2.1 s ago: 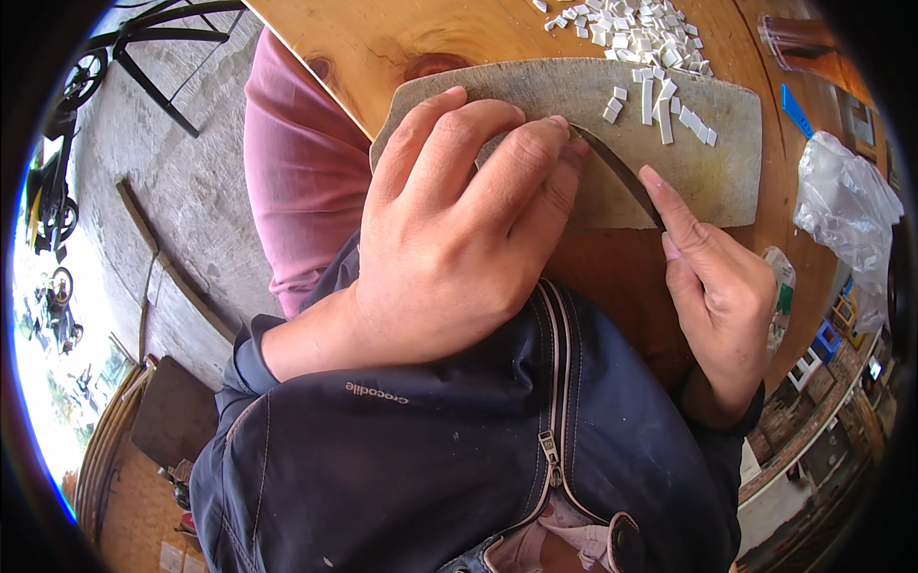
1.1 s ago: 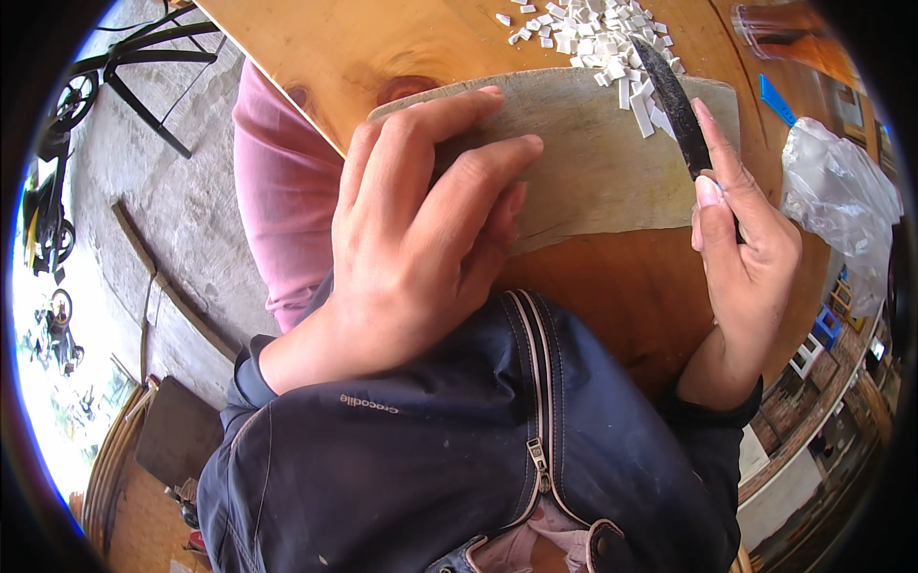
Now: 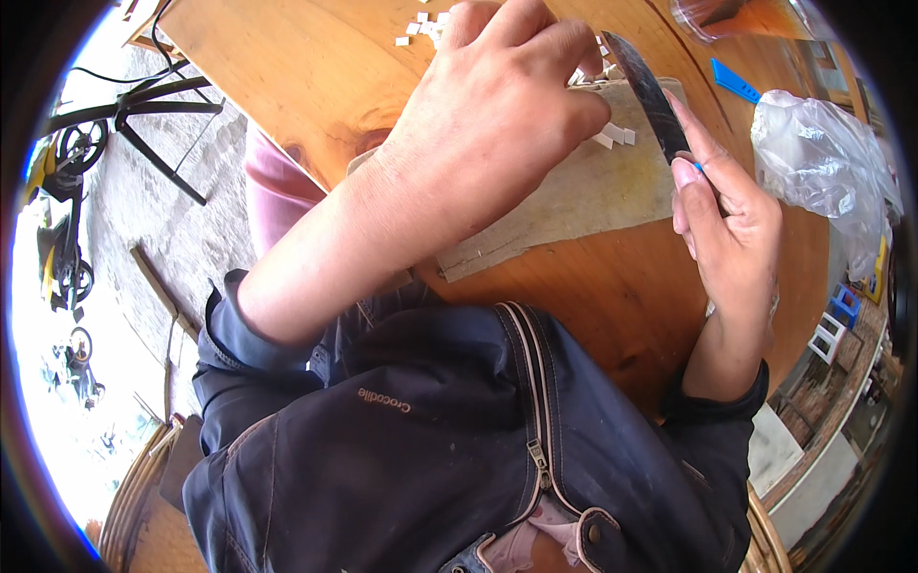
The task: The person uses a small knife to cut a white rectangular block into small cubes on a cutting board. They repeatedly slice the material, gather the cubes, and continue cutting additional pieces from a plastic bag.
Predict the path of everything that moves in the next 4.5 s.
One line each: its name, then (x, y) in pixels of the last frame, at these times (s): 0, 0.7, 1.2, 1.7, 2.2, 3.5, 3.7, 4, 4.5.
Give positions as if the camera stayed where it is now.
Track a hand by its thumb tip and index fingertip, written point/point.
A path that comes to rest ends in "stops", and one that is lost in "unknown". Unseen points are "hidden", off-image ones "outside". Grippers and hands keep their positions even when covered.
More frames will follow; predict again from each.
small knife: (671, 136) (620, 164) (596, 205) (583, 211) (586, 208) (568, 215) (565, 213) (566, 214) (641, 134)
white strip: hidden (510, 156) (517, 156) (517, 155) (515, 158) (504, 166) (497, 166) (491, 163) hidden
left hand: (556, 140)/(579, 118) (476, 214)/(502, 172) (489, 212)/(504, 171) (490, 213)/(518, 167) (489, 223)/(512, 165) (489, 225)/(498, 175) (484, 224)/(495, 174) (463, 211)/(480, 152) (500, 164)/(520, 106)
right hand: (673, 172)/(661, 101) (635, 190)/(611, 121) (628, 244)/(593, 163) (612, 262)/(580, 173) (611, 268)/(582, 173) (608, 266)/(564, 187) (602, 265)/(562, 179) (616, 242)/(573, 183) (649, 159)/(639, 97)

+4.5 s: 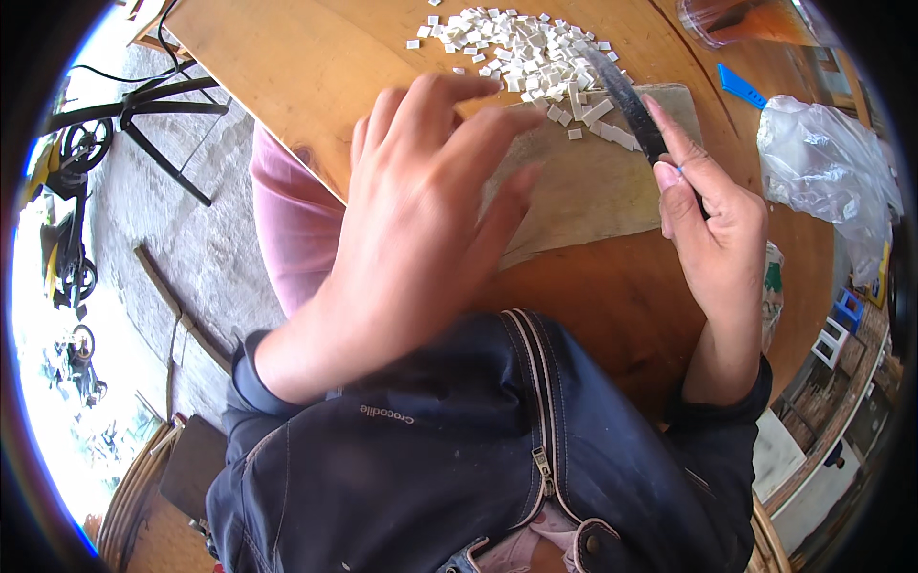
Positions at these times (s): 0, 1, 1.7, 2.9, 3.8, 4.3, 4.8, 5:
small knife: (650, 139) (625, 176) (620, 156) (596, 196) (584, 201) (580, 199) (573, 202) (571, 200)
white strip: (575, 102) hidden (520, 139) (531, 139) (522, 145) (518, 147) (514, 150) (508, 153)
left hand: (510, 168)/(530, 110) (476, 50)/(466, 44) (517, 149)/(496, 139) (510, 210)/(527, 148) (510, 216)/(520, 155) (505, 215)/(512, 161) stops
right hand: (658, 164)/(648, 101) (644, 194)/(619, 143) (638, 180)/(614, 122) (627, 250)/(594, 161) (624, 260)/(586, 176) (626, 261)/(582, 175) (616, 265)/(575, 180) (618, 256)/(572, 177)

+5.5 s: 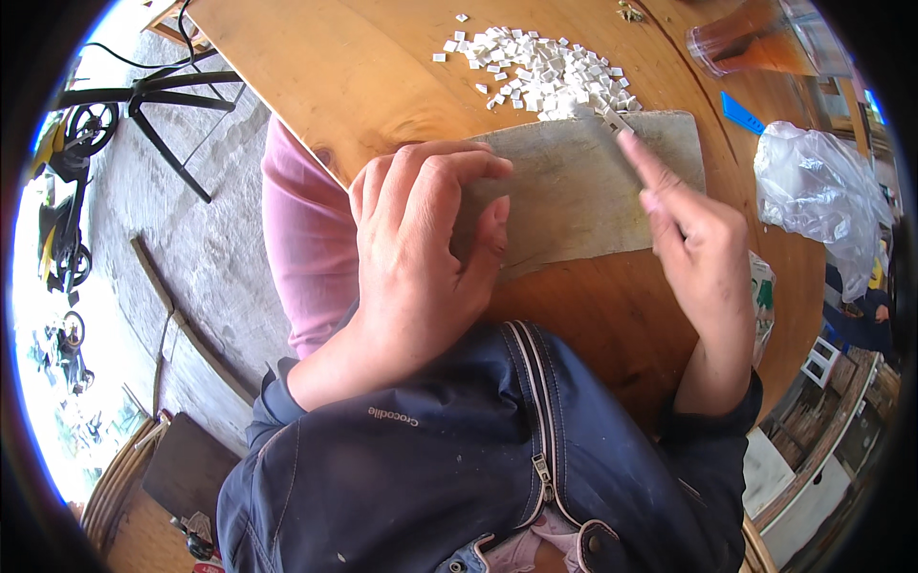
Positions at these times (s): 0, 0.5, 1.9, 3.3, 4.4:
small knife: (630, 170) (678, 145) (628, 196) (589, 220) (602, 221)
white strip: (617, 123) (617, 122) (541, 167) stops
left hand: (484, 205)/(492, 167) (593, 119)/(608, 91) (529, 189)/(500, 170) (523, 254)/(528, 190) (504, 248)/(517, 196)
right hand: (649, 202)/(625, 140) (682, 174)/(677, 112) (646, 224)/(626, 162) (612, 276)/(592, 193) (619, 261)/(594, 191)

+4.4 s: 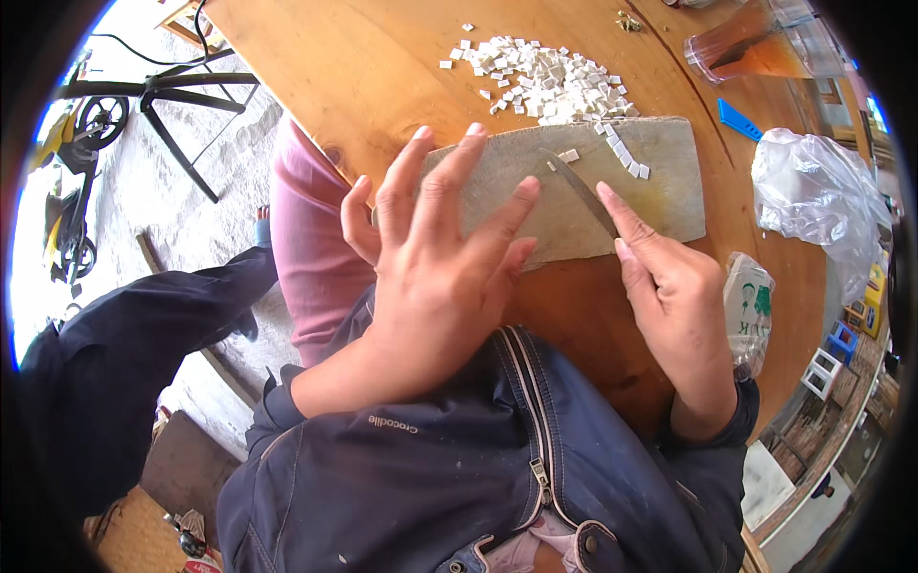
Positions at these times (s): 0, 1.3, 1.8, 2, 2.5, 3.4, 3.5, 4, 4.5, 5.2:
small knife: (604, 218) (671, 154) (673, 152) (672, 151) (661, 169) (600, 208) (599, 209) (621, 186) (670, 159) (683, 156)
short white strip: (600, 127) hidden (606, 119) (607, 118) (572, 131) (556, 157) (555, 156) (552, 156) (544, 155) hidden
left hand: (509, 241)/(522, 191) (568, 141)/(586, 103) (591, 114)/(593, 103) (591, 115)/(597, 100) (555, 132)/(552, 117) (523, 212)/(555, 159) (523, 212)/(553, 160) (518, 212)/(546, 162) (533, 136)/(562, 95) (570, 127)/(593, 95)
right hand: (621, 258)/(596, 188) (682, 182)/(671, 131) (678, 177)/(666, 129) (677, 177)/(665, 128) (668, 196)/(655, 143) (619, 260)/(602, 173) (616, 261)/(599, 174) (643, 227)/(627, 152) (677, 197)/(671, 130) (685, 190)/(679, 130)

